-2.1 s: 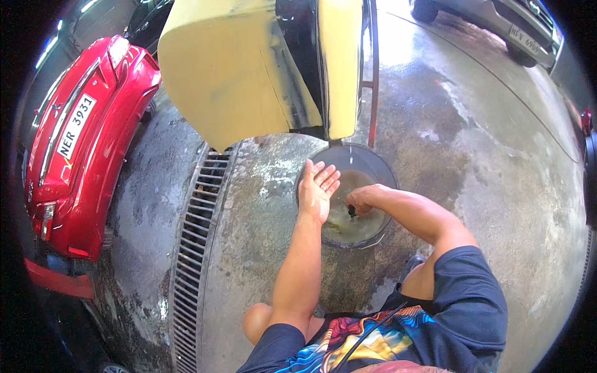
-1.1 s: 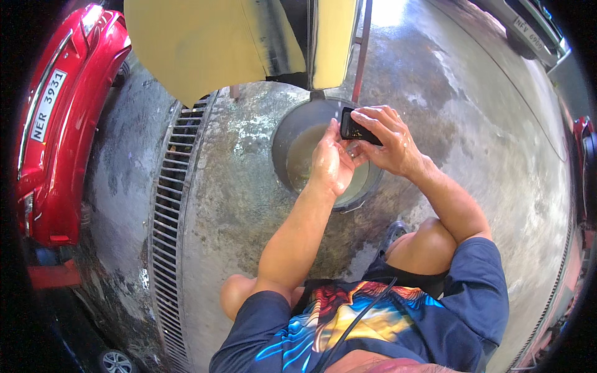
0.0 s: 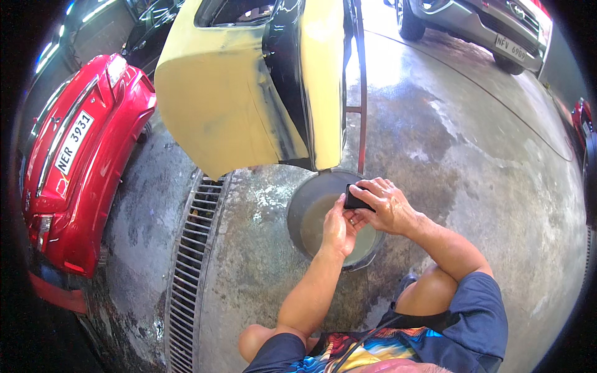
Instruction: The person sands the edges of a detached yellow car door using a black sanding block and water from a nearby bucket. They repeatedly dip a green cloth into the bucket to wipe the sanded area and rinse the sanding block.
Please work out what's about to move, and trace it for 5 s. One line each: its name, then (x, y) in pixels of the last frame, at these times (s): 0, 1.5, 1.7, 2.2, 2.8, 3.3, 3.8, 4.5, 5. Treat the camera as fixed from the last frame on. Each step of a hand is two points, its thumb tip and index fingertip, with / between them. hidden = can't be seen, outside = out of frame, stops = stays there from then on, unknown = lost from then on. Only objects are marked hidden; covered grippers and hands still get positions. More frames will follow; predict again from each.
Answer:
black sanding block: (358, 198) (365, 162) (357, 7) (327, 9) (327, 37) (329, 35) (319, 41) hidden hidden
left hand: (341, 196)/(354, 196) (306, 186)/(341, 182) (281, 164)/(316, 151) (293, 148)/(317, 136) (293, 149)/(320, 138) (294, 149)/(321, 138) (301, 151)/(323, 141) stops
right hand: (359, 215)/(354, 188) (360, 179)/(362, 148) (350, 29)/(352, 4) (329, 9)/outside (324, 37)/(317, 9) (327, 40)/(317, 10) (317, 38)/(308, 10) outside outside

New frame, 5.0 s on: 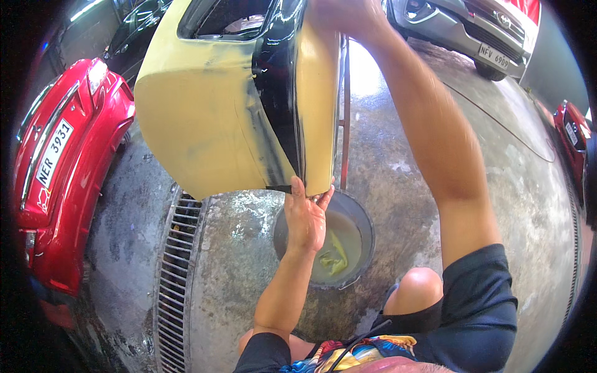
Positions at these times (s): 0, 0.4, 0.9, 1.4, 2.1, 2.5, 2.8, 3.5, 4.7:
black sanding block: hidden (319, 43) (314, 19) (315, 17) (324, 34) (330, 44) (334, 52) hidden (311, 16)
right hand: outside (315, 54)/(309, 22) (311, 37)/(308, 13) (310, 33)/(306, 7) outside (317, 4)/outside (325, 47)/(327, 19) outside (310, 31)/(294, 6)

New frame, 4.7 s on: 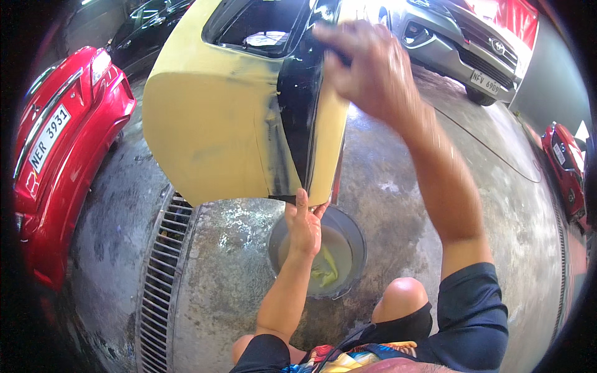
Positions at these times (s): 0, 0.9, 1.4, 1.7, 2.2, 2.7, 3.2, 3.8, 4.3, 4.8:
black sanding block: (334, 42) (347, 13) (327, 44) (341, 73) (337, 63) (335, 64) (349, 57) (323, 39) (324, 34) (336, 29)
right hand: (332, 55)/(321, 31) (344, 29)/(342, 13) (329, 59)/(329, 30) (339, 93)/(336, 64) (340, 83)/(332, 53) (336, 81)/(332, 50) (355, 76)/(344, 45) (337, 54)/(328, 37) (336, 51)/(324, 33) (342, 48)/(329, 24)

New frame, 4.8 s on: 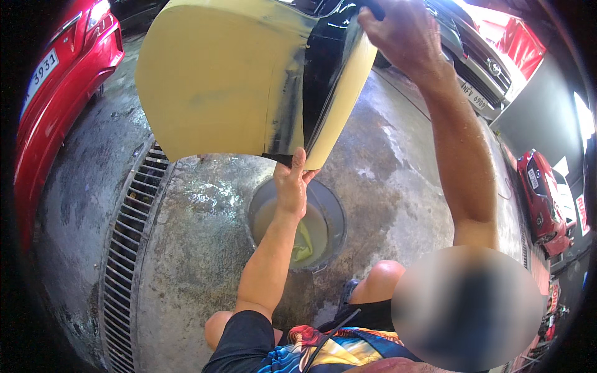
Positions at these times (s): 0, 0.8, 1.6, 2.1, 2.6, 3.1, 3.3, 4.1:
black sanding block: (372, 8) (355, 86) (364, 37) (367, 36) (362, 33) (372, 36) (364, 76) (355, 93)
right hand: (373, 26)/(367, 3) (354, 87)/(343, 56) (357, 53)/(361, 26) (362, 53)/(369, 27) (358, 44)/(365, 18) (352, 56)/(351, 24) (352, 87)/(349, 59) (348, 103)/(356, 81)

